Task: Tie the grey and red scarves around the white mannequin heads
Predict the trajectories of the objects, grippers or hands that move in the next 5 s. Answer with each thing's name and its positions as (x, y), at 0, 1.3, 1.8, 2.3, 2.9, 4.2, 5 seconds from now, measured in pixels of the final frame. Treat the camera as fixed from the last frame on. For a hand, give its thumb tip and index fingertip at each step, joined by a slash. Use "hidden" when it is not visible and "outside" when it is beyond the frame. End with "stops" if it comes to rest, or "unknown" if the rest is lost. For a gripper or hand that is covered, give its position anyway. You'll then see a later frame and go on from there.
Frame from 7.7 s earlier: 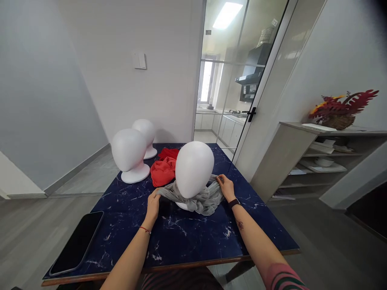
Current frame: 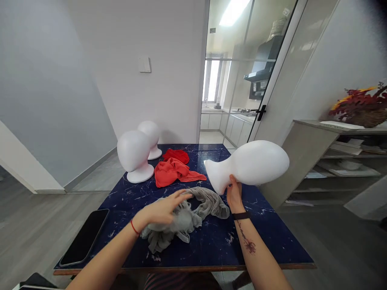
grey scarf: (184, 216) (176, 210) (181, 205) (181, 205) (175, 207) (177, 207) (174, 210)
white mannequin head: (249, 165) hidden (120, 184) (117, 186) stops
left hand: (179, 207)/(187, 191) (166, 223)/(173, 210) (136, 230)/(142, 228) (137, 230)/(143, 228) (164, 223)/(162, 201) (166, 213)/(171, 209) (146, 233)/(144, 238)

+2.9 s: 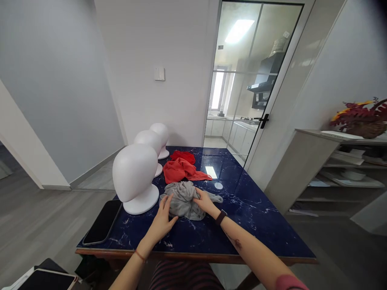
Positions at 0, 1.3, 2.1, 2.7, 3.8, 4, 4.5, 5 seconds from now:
left hand: (174, 214)/(172, 194) (177, 204)/(181, 201) (159, 221)/(157, 225) (158, 220)/(160, 221) (168, 224)/(165, 224) (167, 219)/(164, 223) (163, 216)/(160, 226) (163, 216)/(162, 224)
right hand: (193, 198)/(188, 190) (209, 197)/(209, 189) (214, 224)/(213, 223) stops

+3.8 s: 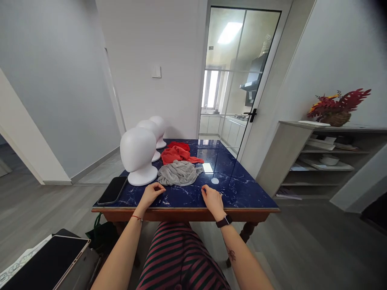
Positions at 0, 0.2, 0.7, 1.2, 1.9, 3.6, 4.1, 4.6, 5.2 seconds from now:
grey scarf: (179, 173) (179, 173) (179, 173) (179, 173) (179, 173) (209, 166) (222, 160) stops
white mannequin head: (138, 155) (138, 155) (138, 155) (138, 155) (138, 155) (168, 146) (174, 150) (179, 154) (179, 153)
left hand: (166, 189)/(163, 190) (164, 185)/(163, 189) (161, 181)/(159, 190) (161, 182)/(161, 189) (161, 182)/(160, 189) (180, 162)/(172, 158) unknown
right hand: (203, 189)/(203, 190) (203, 189)/(203, 189) (203, 190)/(203, 189) (203, 189)/(203, 189) (203, 189)/(203, 189) (216, 166)/(214, 162) (208, 167)/(198, 159) (215, 157)/(212, 158) (225, 151)/(223, 156)

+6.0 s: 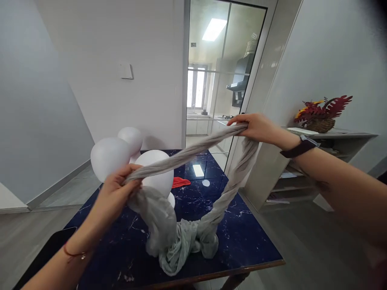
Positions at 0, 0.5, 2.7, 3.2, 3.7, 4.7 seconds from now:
grey scarf: (184, 234) (178, 231) (165, 245) (167, 236) (168, 236) (168, 240)
right hand: (232, 132)/(228, 126) (235, 122)/(231, 123) (206, 138)/(209, 144) (179, 127)/(178, 131) (180, 198)/(178, 198) (162, 217)/(155, 226)

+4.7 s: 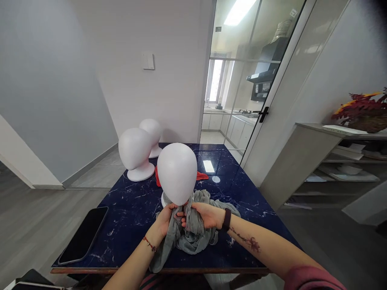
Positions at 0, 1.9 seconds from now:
grey scarf: (192, 229) (211, 179)
left hand: (180, 206)/(180, 207) (156, 204)/(165, 199)
right hand: (185, 207)/(179, 214) (323, 109)/(235, 133)

